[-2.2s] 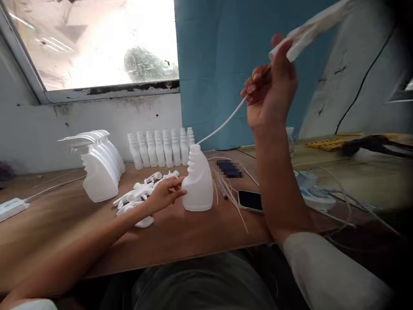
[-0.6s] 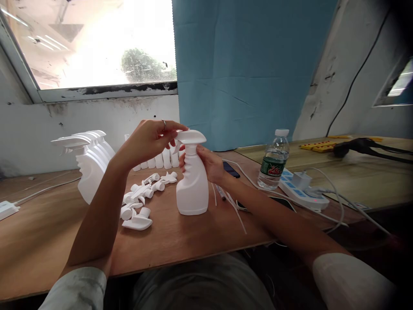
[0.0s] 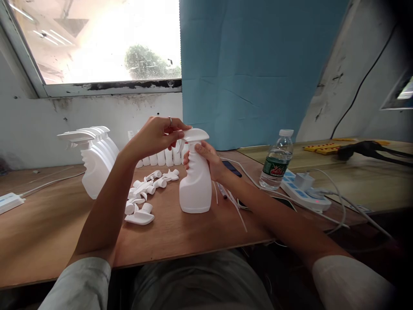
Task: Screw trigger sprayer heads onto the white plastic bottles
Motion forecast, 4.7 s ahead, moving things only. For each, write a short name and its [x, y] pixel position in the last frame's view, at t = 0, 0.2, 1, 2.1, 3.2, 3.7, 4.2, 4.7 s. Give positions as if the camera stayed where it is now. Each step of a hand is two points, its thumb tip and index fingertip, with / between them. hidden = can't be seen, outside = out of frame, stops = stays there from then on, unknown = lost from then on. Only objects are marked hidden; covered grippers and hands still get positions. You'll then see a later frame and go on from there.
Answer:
white plastic bottle: [196, 184] [195, 184] [196, 186] [197, 187] hidden [91, 179] [94, 182] [95, 182]
white trigger sprayer head with tube: [195, 136] [196, 137] [197, 137] [196, 136] hidden [68, 138] [73, 141] [75, 142]
left hand: [184, 135]/[190, 132] [185, 135]/[190, 132] [186, 136]/[191, 133] [174, 140]/[184, 126] unknown
right hand: [198, 145]/[192, 147] [196, 147]/[190, 148] [203, 143]/[189, 152] [193, 163]/[186, 154] [184, 176]/[179, 164] [190, 176]/[188, 171] [194, 174]/[191, 171] [197, 187]/[191, 188]

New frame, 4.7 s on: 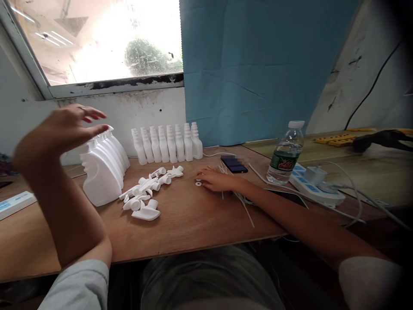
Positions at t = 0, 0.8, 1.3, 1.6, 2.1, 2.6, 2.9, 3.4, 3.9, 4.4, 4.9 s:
white trigger sprayer head: [176, 172] [186, 179] [194, 187] [193, 189] stops
thin white dip tube: hidden hidden hidden hidden hidden hidden [221, 187] [221, 187] [225, 184] [220, 176] [203, 144]
small white ring washer: [198, 183] [199, 179] [200, 171] [191, 180] hidden hidden hidden hidden hidden hidden hidden
left hand: [111, 128]/[104, 121] [185, 181]/[187, 175] [194, 193]/[193, 184] [193, 195]/[189, 180] [191, 200]/[189, 189] [189, 199]/[188, 191] [190, 198]/[190, 187] [190, 199]/[193, 189] [192, 200]/[194, 190] [194, 200]/[195, 185] [194, 200]/[196, 186]
right hand: [202, 183]/[196, 184] [202, 178]/[201, 179] [199, 172]/[195, 173] [198, 182]/[190, 183] [195, 196]/[190, 189] [193, 193]/[192, 193] [203, 169]/[201, 171] [217, 178]/[213, 175] [219, 181]/[216, 171] [220, 182]/[222, 180] [201, 144]/[203, 152]

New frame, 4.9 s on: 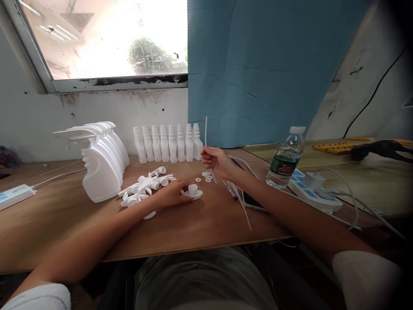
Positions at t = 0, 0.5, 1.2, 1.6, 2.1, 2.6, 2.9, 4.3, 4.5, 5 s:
white plastic bottle: [140, 146] [140, 146] [140, 146] [140, 146] [140, 146] [140, 146] [140, 146] [138, 144] [139, 136] [174, 143]
white trigger sprayer head: [193, 192] [193, 193] [193, 192] [193, 193] [193, 195] [192, 194] [193, 188] [228, 155] [249, 142] [280, 130]
thin white dip tube: [206, 145] [193, 151] [192, 155] [191, 158] [191, 159] [190, 159] [187, 158] hidden [221, 145] [227, 128]
left hand: [194, 200]/[196, 186] [194, 201]/[193, 191] [193, 200]/[189, 193] [193, 201]/[187, 194] [194, 200]/[188, 193] [194, 200]/[187, 193] [195, 192]/[190, 172] [144, 141]/[138, 140] [141, 137]/[132, 135] [161, 150]/[165, 139]
right hand: [204, 145]/[205, 153] [195, 143]/[199, 164] [189, 151]/[195, 169] [188, 155]/[194, 171] [188, 154]/[195, 171] [186, 155]/[193, 170] [200, 164]/[193, 152] [220, 158]/[228, 146] [233, 145]/[249, 134] [272, 127]/[274, 130]

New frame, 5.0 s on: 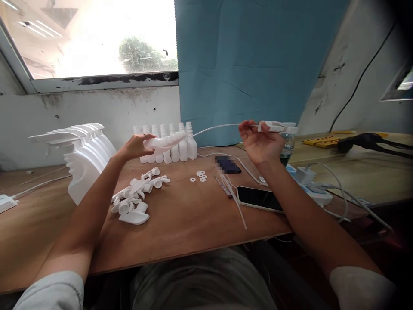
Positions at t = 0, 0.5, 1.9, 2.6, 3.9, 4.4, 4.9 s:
white plastic bottle: [165, 143] [171, 146] [177, 179] stops
white trigger sprayer head: [270, 127] [267, 129] [175, 130] [175, 128] [176, 131] stops
left hand: [152, 151]/[155, 139] [159, 154]/[164, 143] [169, 128]/[170, 128] [168, 124]/[170, 124] [169, 129]/[171, 130] stops
right hand: [262, 124]/[264, 126] [250, 127]/[253, 128] [179, 139]/[173, 141] [181, 134]/[173, 140] [172, 141]/[172, 137] [172, 142]/[172, 138] [170, 143]/[172, 140]

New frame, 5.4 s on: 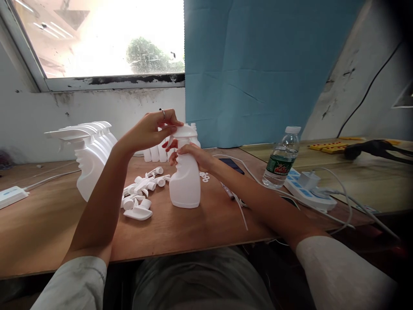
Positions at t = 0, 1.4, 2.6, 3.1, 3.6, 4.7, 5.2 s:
white plastic bottle: [185, 181] hidden hidden [88, 184] stops
white trigger sprayer head: [184, 133] hidden hidden [59, 140] stops
white trigger sprayer head: [163, 180] [163, 180] [163, 180] [163, 180] [163, 180] [191, 190] [187, 191]
right hand: [177, 152]/[173, 151] [198, 177]/[196, 177] [199, 183]/[196, 183] [203, 179]/[200, 181] unknown

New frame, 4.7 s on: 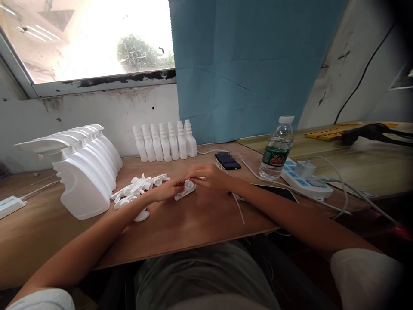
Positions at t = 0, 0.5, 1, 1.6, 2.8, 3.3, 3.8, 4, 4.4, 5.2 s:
thin white dip tube: hidden hidden hidden hidden hidden hidden [220, 169] [220, 169] [212, 142] [183, 151]
left hand: [184, 189]/[189, 189] [183, 184]/[185, 179] [185, 193]/[183, 187] [185, 194]/[182, 186] [183, 196]/[183, 188] [183, 195]/[184, 187] [187, 196]/[186, 182] [187, 196]/[188, 182] [187, 196]/[190, 181] [188, 197]/[187, 186]
right hand: [191, 179]/[186, 182] [189, 188]/[186, 186] [188, 189]/[186, 186] [187, 189]/[186, 188] [188, 191]/[186, 188] [188, 191]/[176, 185] [223, 172]/[224, 172] [225, 176]/[221, 175] [215, 145]/[210, 140] [180, 144]/[191, 159]

